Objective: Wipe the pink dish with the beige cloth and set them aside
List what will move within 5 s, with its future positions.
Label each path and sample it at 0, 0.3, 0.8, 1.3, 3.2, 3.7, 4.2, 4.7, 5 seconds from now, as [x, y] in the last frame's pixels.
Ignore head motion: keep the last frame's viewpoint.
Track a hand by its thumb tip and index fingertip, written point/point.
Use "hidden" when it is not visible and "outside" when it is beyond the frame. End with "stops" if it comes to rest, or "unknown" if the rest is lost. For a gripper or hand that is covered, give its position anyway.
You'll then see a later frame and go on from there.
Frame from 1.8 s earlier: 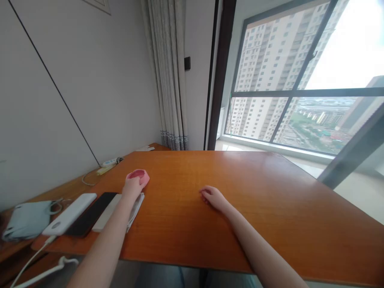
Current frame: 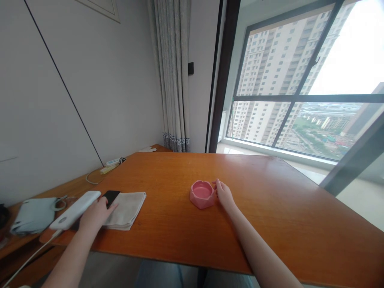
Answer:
pink dish: [203, 194] [203, 194] [203, 194] [203, 194] [196, 177] [190, 181] [193, 177] [195, 177] [191, 182]
beige cloth: [125, 210] [126, 210] [154, 188] [215, 178] [202, 185] [197, 189] [198, 186] [200, 187] [198, 190]
left hand: [117, 201]/[109, 205] [118, 202]/[113, 206] [153, 179]/[149, 177] [206, 168]/[200, 164] [195, 184]/[194, 176] [189, 180]/[189, 179] [189, 180]/[189, 173] [191, 182]/[190, 178] [188, 179]/[188, 183]
right hand: [217, 179]/[212, 184] [218, 179]/[213, 183] [214, 177]/[211, 177] [222, 176]/[217, 174] [199, 195]/[197, 194] [196, 196]/[196, 197] [196, 196]/[195, 195] [198, 193]/[196, 193] [196, 197]/[194, 197]

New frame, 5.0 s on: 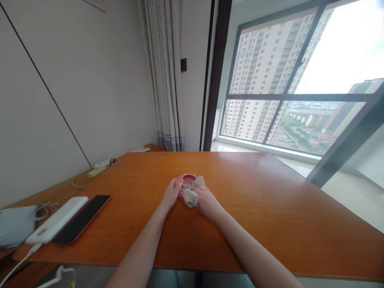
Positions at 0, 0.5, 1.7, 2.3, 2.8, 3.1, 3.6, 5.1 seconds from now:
left hand: [183, 180]/[183, 184] [188, 182]/[186, 179] stops

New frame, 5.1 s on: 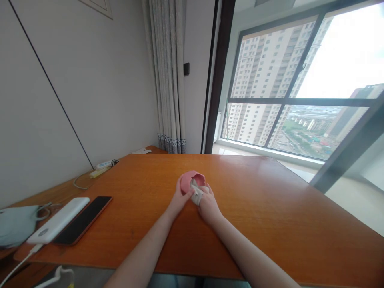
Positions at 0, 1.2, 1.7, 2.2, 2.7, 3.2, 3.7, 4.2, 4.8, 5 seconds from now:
pink dish: [191, 181] [190, 181] [190, 180] [190, 181] [188, 182] [188, 185] [180, 181] [196, 188] [191, 195] [185, 189]
beige cloth: [197, 193] [193, 193] [193, 192] [195, 193] [193, 194] [214, 178] [192, 184] [207, 184] [200, 186] [196, 186]
left hand: [190, 187]/[183, 176] [186, 184]/[183, 177] [187, 184]/[185, 177] [191, 187]/[187, 179] [184, 183]/[183, 180] [182, 181]/[182, 180] [180, 180]/[176, 175] [184, 181]/[193, 181] [186, 183]/[192, 183] [183, 181]/[185, 179]
right hand: [196, 199]/[188, 194] [194, 199]/[189, 198] [194, 198]/[189, 197] [194, 197]/[190, 196] [194, 202]/[187, 194] [209, 188]/[207, 174] [195, 197]/[190, 182] [209, 185]/[203, 181] [202, 190]/[196, 182] [197, 192]/[193, 183]

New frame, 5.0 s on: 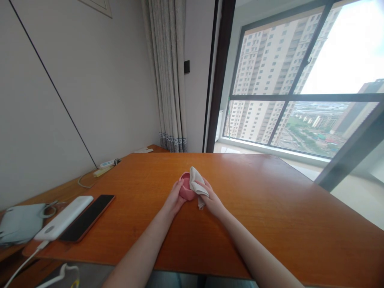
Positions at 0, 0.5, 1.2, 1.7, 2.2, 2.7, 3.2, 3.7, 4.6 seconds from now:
pink dish: [187, 187] [200, 194] [193, 191] [198, 193] [196, 192] [195, 190] [197, 201] [185, 185] [194, 189]
beige cloth: [198, 184] [207, 183] [201, 182] [205, 182] [202, 181] [204, 182] [202, 187] [196, 183] [202, 181]
left hand: [185, 180]/[187, 178] [190, 182]/[202, 186] [188, 181]/[194, 178] [194, 187]/[198, 181] [189, 183]/[194, 180] [188, 181]/[198, 179] [192, 185]/[200, 187] [183, 179]/[185, 174] [189, 183]/[193, 178]
right hand: [199, 191]/[195, 181] [211, 186]/[205, 183] [205, 191]/[199, 182] [209, 187]/[205, 181] [207, 186]/[202, 181] [207, 188]/[204, 185] [207, 192]/[201, 187] [201, 195]/[195, 183] [207, 188]/[201, 179]

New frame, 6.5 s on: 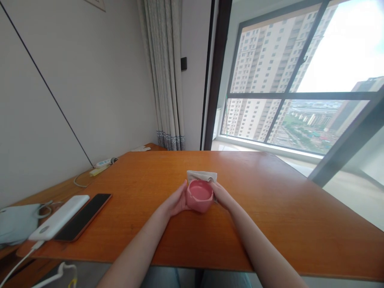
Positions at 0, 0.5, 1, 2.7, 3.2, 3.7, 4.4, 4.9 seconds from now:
pink dish: [200, 196] [192, 186] [199, 192] [192, 185] [198, 199] [194, 192] [189, 182] [194, 183]
beige cloth: [203, 177] [205, 176] hidden [208, 180] [205, 179] [208, 180] [206, 186] [200, 200]
left hand: [188, 182]/[199, 185] [184, 179]/[188, 176] [186, 180]/[196, 183] [188, 182]/[188, 177] [193, 187]/[197, 186] unknown

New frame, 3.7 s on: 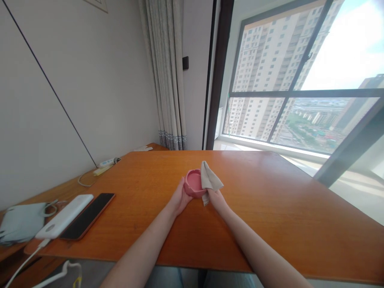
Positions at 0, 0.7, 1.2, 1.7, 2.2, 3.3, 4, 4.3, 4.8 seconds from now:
pink dish: [196, 192] [191, 182] [196, 182] [203, 194] [196, 185] [201, 193] [202, 186] [202, 193] [204, 187]
beige cloth: [210, 179] [209, 186] [203, 199] [216, 194] [206, 201] hidden [215, 198] stops
right hand: [204, 182]/[203, 176] [210, 178]/[206, 177] [205, 180]/[201, 178] [205, 183]/[205, 184] [205, 181]/[202, 180] unknown

